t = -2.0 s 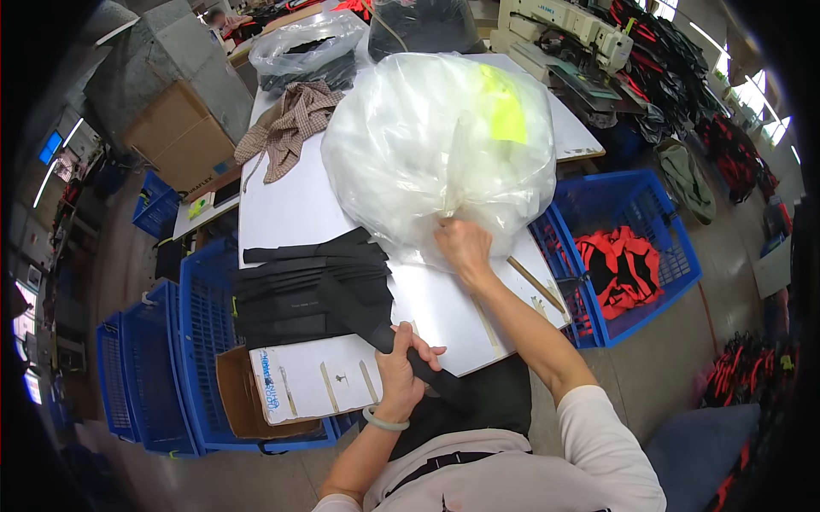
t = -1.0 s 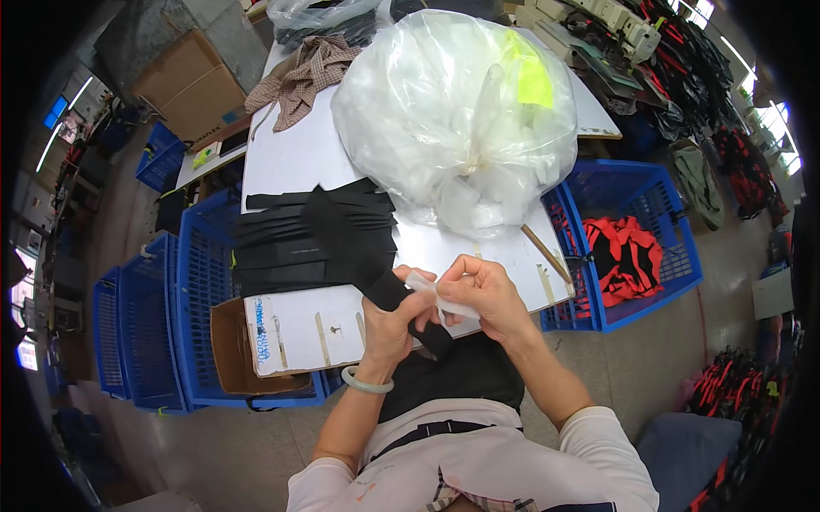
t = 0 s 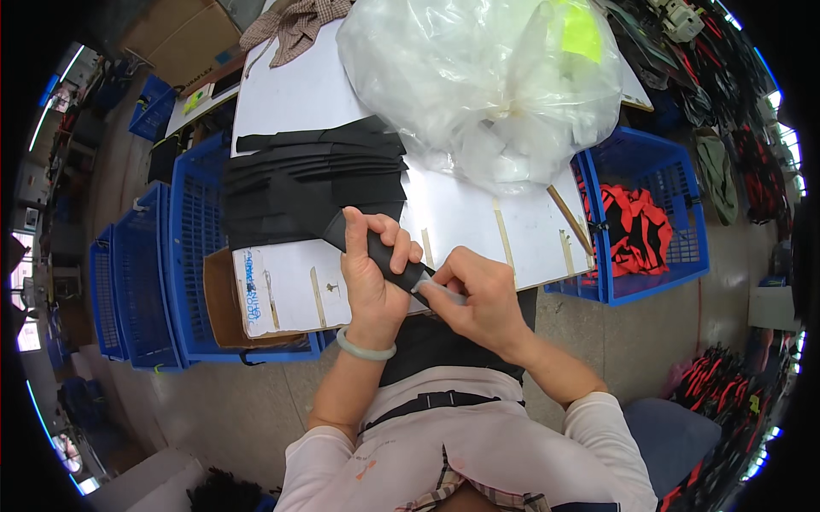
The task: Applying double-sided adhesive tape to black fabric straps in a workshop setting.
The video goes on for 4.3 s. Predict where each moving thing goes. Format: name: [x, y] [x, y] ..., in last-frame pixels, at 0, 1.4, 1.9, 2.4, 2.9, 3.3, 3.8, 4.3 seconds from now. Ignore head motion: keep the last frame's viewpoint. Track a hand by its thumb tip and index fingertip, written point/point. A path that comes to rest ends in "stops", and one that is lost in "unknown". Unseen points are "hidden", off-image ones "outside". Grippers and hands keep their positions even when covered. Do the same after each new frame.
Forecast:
black fabric strap: [365, 243] [354, 249] [368, 260] [448, 270] [445, 273] [450, 273] stops
left hand: [336, 213]/[376, 233] [293, 223]/[332, 233] [362, 265]/[411, 251] [465, 324]/[477, 277] [474, 312]/[490, 271] [478, 311]/[496, 270] [486, 301]/[508, 273] [487, 301]/[505, 273]
right hand: [427, 287]/[448, 284] [398, 323]/[389, 281] [430, 286]/[436, 266] [509, 287]/[511, 264] [518, 293]/[525, 270] stops

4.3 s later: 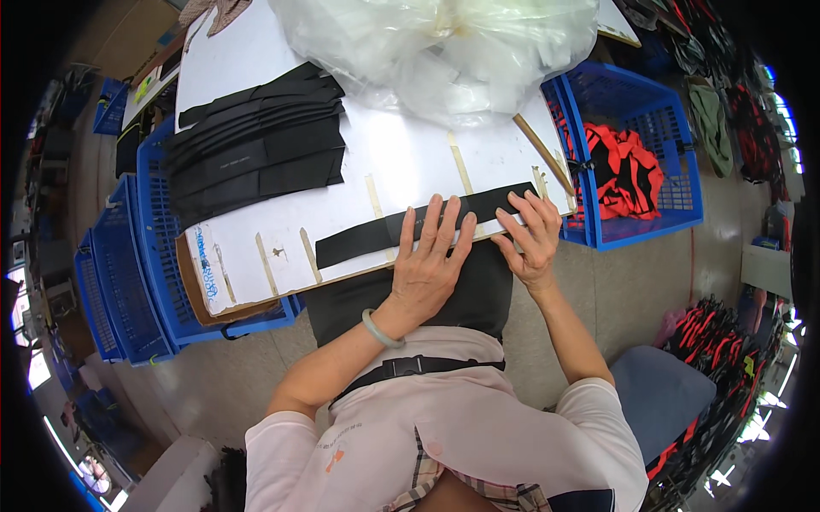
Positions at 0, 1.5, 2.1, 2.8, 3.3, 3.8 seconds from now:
black fabric strap: [423, 223] [425, 224] [274, 224] [257, 227] stops
black fabric strap: [260, 187] [260, 187] [260, 187] [238, 203] [279, 195] [300, 186]
left hand: [455, 250]/[471, 219] [455, 257]/[471, 221] [279, 244]/[274, 220] [220, 203]/[228, 174] [274, 186]/[306, 154] [312, 168]/[329, 163]
right hand: [492, 236]/[500, 214] [533, 204]/[555, 207] [291, 164]/[279, 142] [278, 205]/[261, 198] [366, 215]/[378, 220] [377, 222]/[391, 223]

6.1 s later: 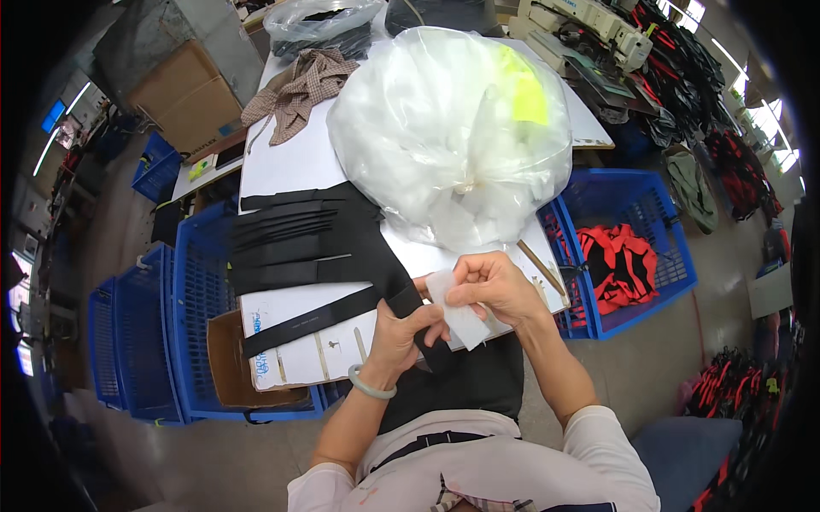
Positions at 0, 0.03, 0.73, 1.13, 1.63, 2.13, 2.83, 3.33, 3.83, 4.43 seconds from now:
black fabric strap: [397, 292] [393, 291] [357, 297] [350, 307] [349, 308] [345, 307] [337, 310] [334, 308] [408, 307] [459, 324]
white adhesive tape piece: [457, 310] [453, 310] [400, 308] [408, 321] [410, 336] [394, 333] hidden hidden hidden hidden
left hand: [436, 304]/[440, 282] [437, 309]/[441, 285] [416, 312]/[402, 302] [321, 272]/[346, 286] [333, 279]/[358, 298] [322, 280]/[346, 296] [309, 284]/[335, 298] [334, 300]/[380, 311] [404, 306]/[426, 304] [463, 357]/[465, 315]
right hand: [450, 294]/[459, 291] [445, 299]/[455, 295] [420, 330]/[422, 307] [421, 329]/[428, 321] [404, 338]/[422, 332] [402, 341]/[412, 333] [393, 367]/[385, 334] [408, 337]/[413, 319] [470, 314]/[471, 301] [499, 347]/[492, 321]

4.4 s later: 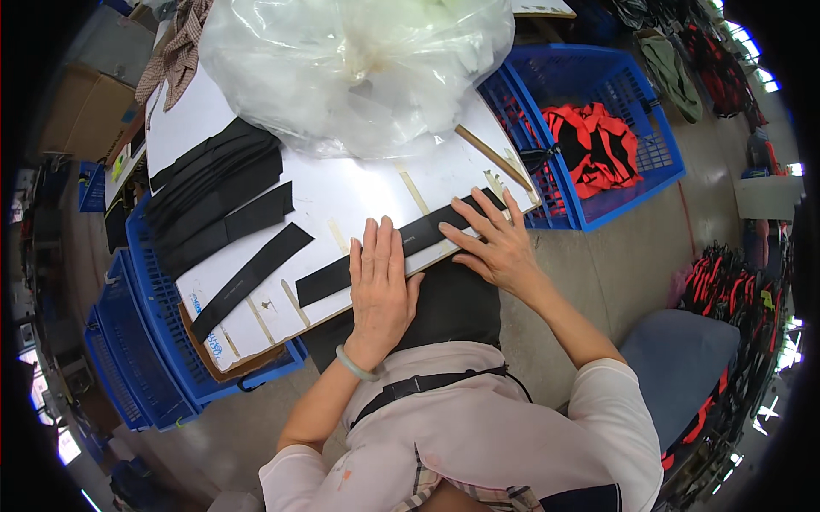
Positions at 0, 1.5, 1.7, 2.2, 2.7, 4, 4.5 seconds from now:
black fabric strap: [402, 241] [397, 249] [396, 246] [388, 252] [393, 246] [365, 282] [256, 284]
left hand: [417, 279]/[405, 230] [424, 265]/[427, 234] [429, 265]/[434, 233] [420, 272]/[429, 238] [417, 269]/[426, 233] [374, 292]/[381, 261] [265, 297]/[253, 277]
right hand: [460, 259]/[443, 229] [466, 240]/[444, 226] [462, 248]/[447, 219] [459, 210]/[462, 192] [467, 211]/[484, 195] [439, 238]/[456, 229] [248, 237]/[235, 219]

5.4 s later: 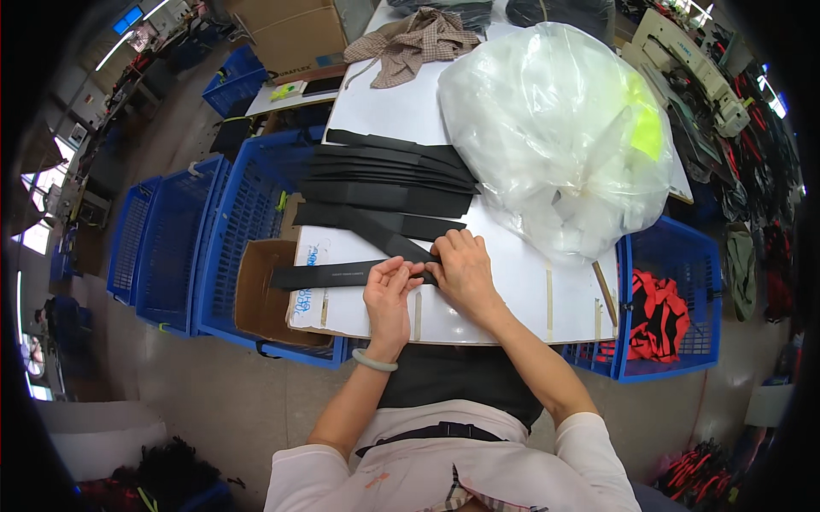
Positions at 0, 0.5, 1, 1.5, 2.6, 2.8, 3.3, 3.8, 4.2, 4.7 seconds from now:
black fabric strap: [388, 241] [385, 242] [396, 261] [418, 261] [464, 263] [470, 257] [441, 260] [458, 252] [458, 265] [448, 263]
white adhesive tape piece: hidden hidden hidden hidden hidden hidden hidden [543, 240] [511, 292] [505, 277]
left hand: [404, 268]/[401, 259] [390, 261]/[389, 242] [426, 263]/[434, 250] [427, 238]/[455, 241] [445, 209]/[466, 242] [451, 206]/[477, 232] [453, 226]/[457, 259] [501, 261]/[503, 252] [510, 294]/[507, 280] [497, 266]/[494, 272]
right hand: [430, 265]/[439, 251] [437, 270]/[444, 263] [456, 285]/[447, 287] [466, 295]/[470, 296] [492, 300]/[507, 284] [494, 300]/[515, 281] [550, 212]/[553, 205] [550, 251]/[547, 247] [516, 295]/[509, 289] [508, 285]/[518, 281]

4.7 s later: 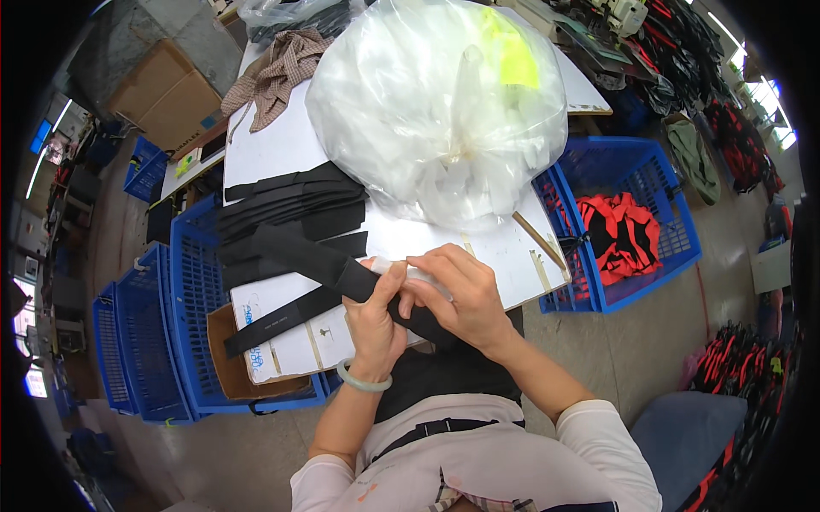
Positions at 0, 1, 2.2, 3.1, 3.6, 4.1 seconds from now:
black fabric strap: [352, 278] [345, 285] [327, 285] [391, 305] [400, 277] [445, 301]
white adhesive tape piece: [407, 273] [406, 314] hidden hidden hidden hidden
left hand: [395, 265]/[396, 271] [303, 254]/[337, 269] [306, 266]/[358, 276] [374, 282]/[397, 280] [364, 282]/[394, 299] [448, 342]/[454, 297]
right hand: [413, 280]/[422, 271] [419, 325]/[435, 313] [408, 341]/[401, 312] [448, 318]/[450, 316] [460, 295]/[466, 286] [499, 322]/[497, 285]

